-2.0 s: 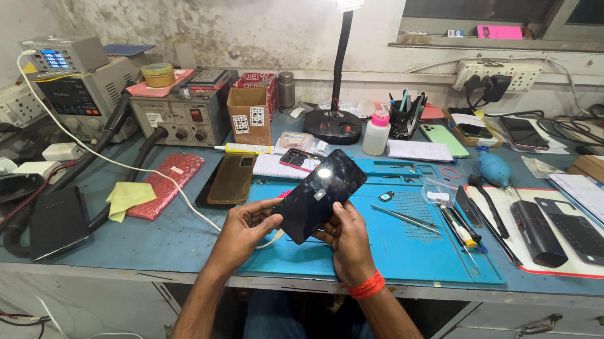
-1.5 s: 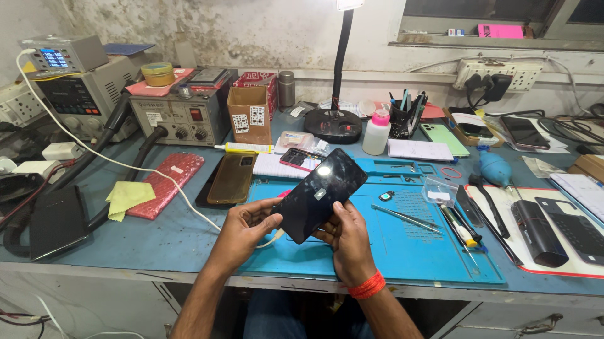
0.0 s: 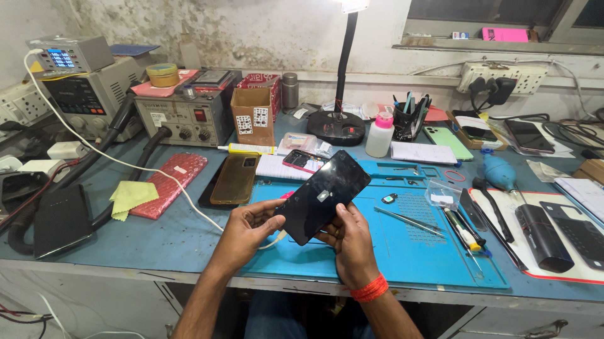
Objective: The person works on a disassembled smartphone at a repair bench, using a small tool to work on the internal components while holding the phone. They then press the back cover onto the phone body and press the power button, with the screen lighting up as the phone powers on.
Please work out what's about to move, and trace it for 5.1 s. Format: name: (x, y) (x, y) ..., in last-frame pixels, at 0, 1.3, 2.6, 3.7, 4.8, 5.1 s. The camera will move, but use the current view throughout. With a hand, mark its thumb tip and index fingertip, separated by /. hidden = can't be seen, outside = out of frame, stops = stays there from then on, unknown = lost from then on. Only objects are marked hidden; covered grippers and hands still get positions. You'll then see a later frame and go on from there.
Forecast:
black smartphone: (322, 198) (315, 197) (312, 184) (312, 187) (309, 191) (308, 191)
right hand: (341, 203)/(323, 199) (326, 200)/(315, 197) (323, 187)/(315, 189) (321, 191)/(315, 190) stops

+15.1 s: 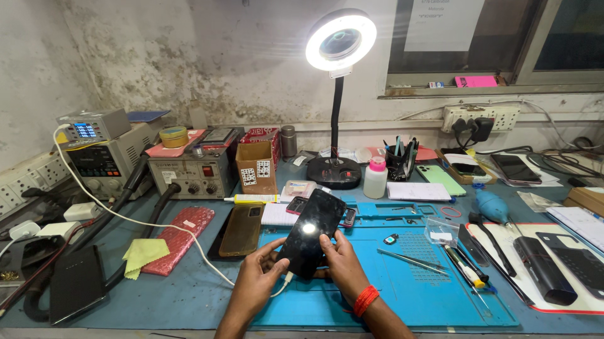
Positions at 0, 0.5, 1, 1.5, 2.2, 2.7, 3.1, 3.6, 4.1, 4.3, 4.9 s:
black smartphone: (311, 234) (311, 233) (312, 233) (312, 234) (311, 233) (311, 233) (311, 233) (311, 232) (307, 236) (304, 237) (297, 244)
left hand: (289, 262)/(288, 239) (289, 262)/(288, 239) (289, 262)/(289, 239) (289, 262)/(289, 240) (289, 262)/(288, 238) (289, 262)/(288, 238) (289, 262)/(288, 238) (293, 261)/(288, 235) (317, 273)/(287, 219) (313, 269)/(292, 220) (287, 260)/(304, 236)
right hand: (322, 234)/(315, 233) (322, 234)/(315, 233) (322, 234)/(315, 232) (323, 234)/(315, 232) (322, 234)/(316, 233) (322, 234)/(316, 232) (322, 233)/(316, 234) (321, 233)/(314, 234) (312, 244)/(311, 241) (318, 246)/(308, 239) (316, 251)/(311, 223)

